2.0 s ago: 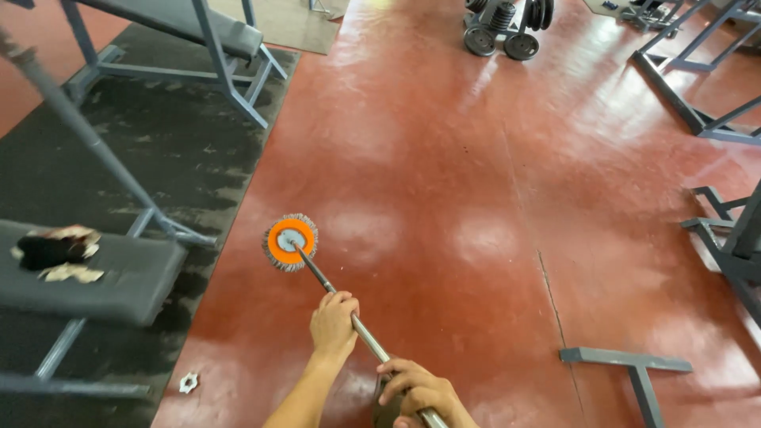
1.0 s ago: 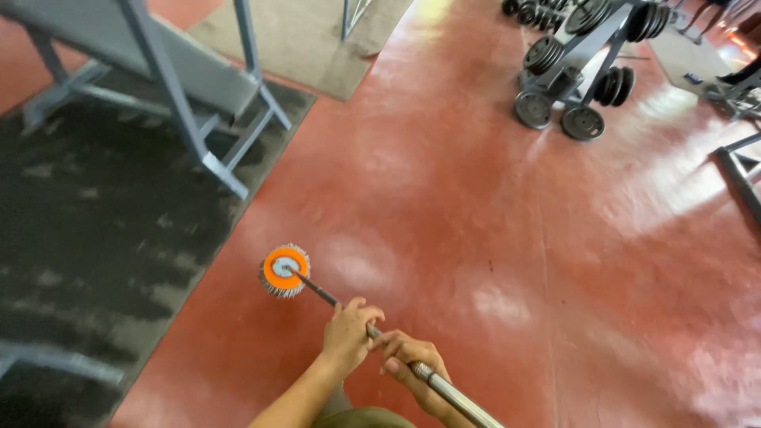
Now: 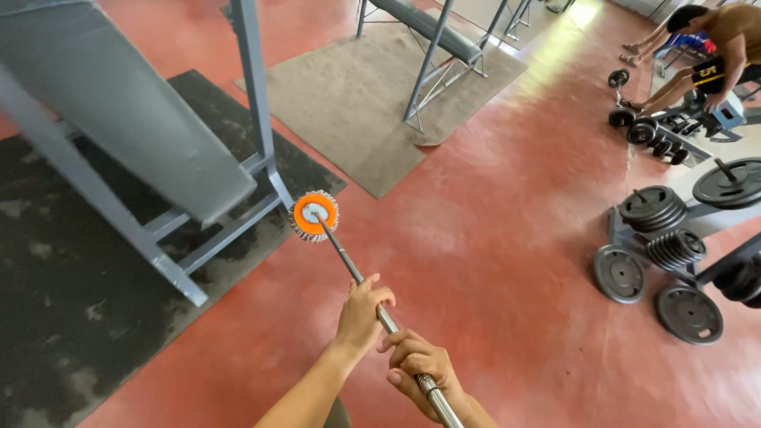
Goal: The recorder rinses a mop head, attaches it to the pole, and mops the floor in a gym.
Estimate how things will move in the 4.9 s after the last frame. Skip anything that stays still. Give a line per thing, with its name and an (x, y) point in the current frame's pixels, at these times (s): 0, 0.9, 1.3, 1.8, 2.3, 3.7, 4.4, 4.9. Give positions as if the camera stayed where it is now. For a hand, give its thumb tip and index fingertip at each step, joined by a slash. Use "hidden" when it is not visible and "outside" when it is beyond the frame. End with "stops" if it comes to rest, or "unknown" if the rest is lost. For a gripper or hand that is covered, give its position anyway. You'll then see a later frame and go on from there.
spin mop with orange head and metal pole: (354, 272) (405, 80) (413, 54) (391, 15) (398, 12) outside outside outside
left hand: (383, 307)/(388, 309) (422, 116)/(425, 111) (426, 84)/(429, 81) (401, 48)/(403, 44) (420, 37)/(413, 28) (425, 7)/(424, 13) (490, 3)/outside (457, 0)/(456, 6)
right hand: (386, 374)/(403, 385) (448, 98)/(456, 104) (459, 58)/(467, 60) (434, 9)/(441, 9) (434, 5)/(436, 4) outside unknown

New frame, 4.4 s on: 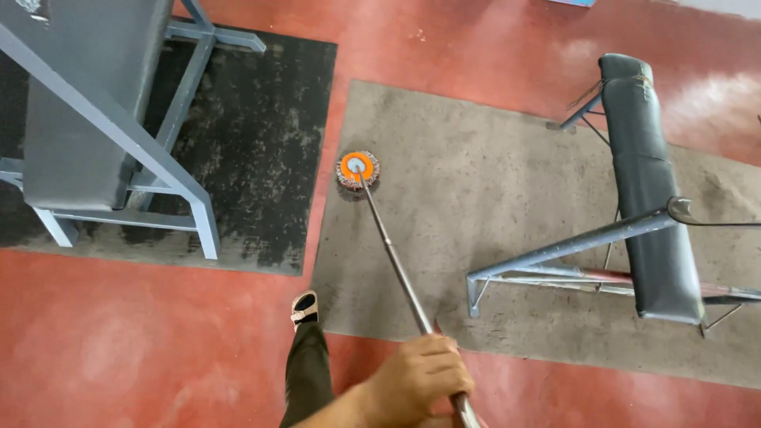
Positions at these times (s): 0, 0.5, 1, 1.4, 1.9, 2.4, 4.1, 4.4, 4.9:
spin mop with orange head and metal pole: (401, 273) (392, 218) (363, 88) (366, 77) (404, 241) (420, 268) (403, 295) (407, 332) (422, 234)
left hand: (469, 394)/(455, 387) (441, 284)/(419, 291) (400, 149)/(382, 157) (399, 134)/(385, 141) (462, 320)/(445, 330) (483, 362)/(456, 371) (453, 425)/outside outside (460, 312)/(439, 317)

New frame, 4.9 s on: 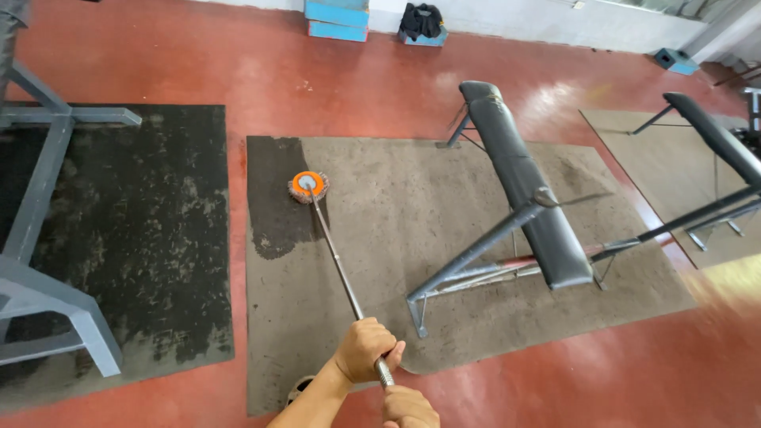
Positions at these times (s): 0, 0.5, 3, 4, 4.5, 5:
spin mop with orange head and metal pole: (345, 278) (336, 152) (381, 150) (466, 392) (473, 387) (413, 243)
left hand: (400, 344)/(382, 356) (375, 205)/(361, 212) (419, 195)/(406, 202) outside outside (476, 285)/(462, 293)
right hand: (387, 423)/outside (360, 211)/(368, 231) (417, 216)/(417, 235) unknown

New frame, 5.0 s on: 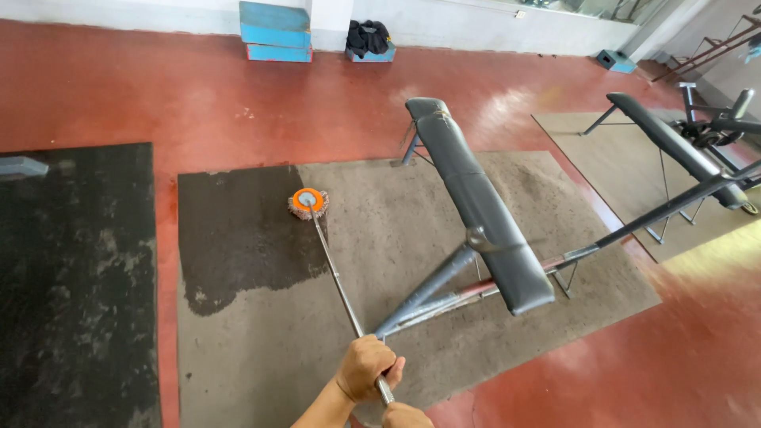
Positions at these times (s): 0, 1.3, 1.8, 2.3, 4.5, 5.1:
spin mop with orange head and metal pole: (344, 295) outside outside (396, 326) (418, 370) (403, 221)
left hand: (400, 360)/(383, 373) outside outside (472, 410)/(458, 425) outside (430, 262)/(416, 269)
right hand: (401, 413)/(398, 419) outside unknown

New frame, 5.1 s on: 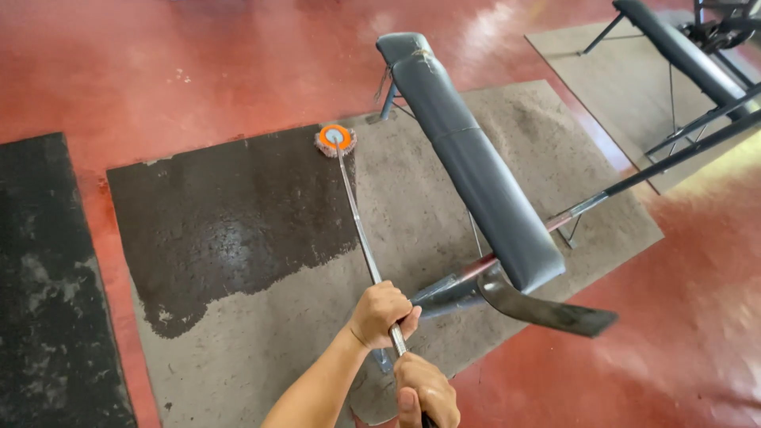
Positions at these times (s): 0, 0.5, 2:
spin mop with orange head and metal pole: (370, 259) (360, 218) (744, 293)
left hand: (417, 307)/(398, 321) (402, 260)/(386, 275) (465, 423)/(469, 392)
right hand: (406, 393)/(414, 413) (386, 312)/(387, 333) (718, 273)/(683, 261)

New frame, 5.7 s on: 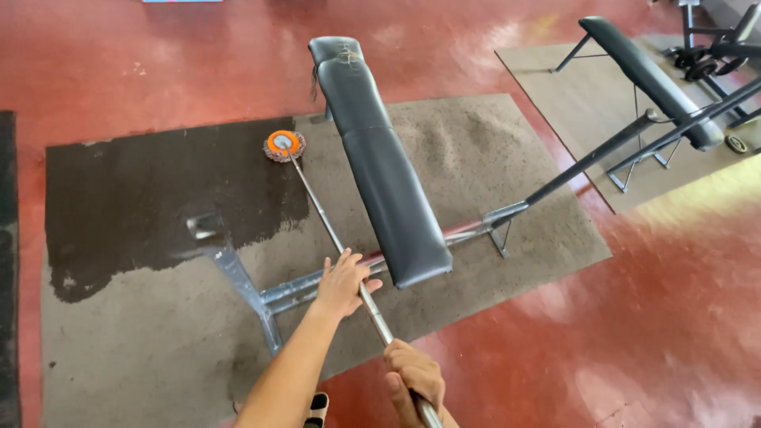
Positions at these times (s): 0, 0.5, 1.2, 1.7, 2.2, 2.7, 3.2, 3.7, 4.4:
spin mop with orange head and metal pole: (341, 251) (443, 392) (444, 358) (378, 200) (358, 144) (402, 291) (435, 426) (404, 299) (376, 227)
left hand: (378, 286)/(363, 285) outside (473, 393)/(464, 390) (401, 241)/(398, 243) (381, 193)/(377, 197) (423, 339)/(424, 336) outside (424, 349)/(426, 347) (397, 270)/(395, 269)

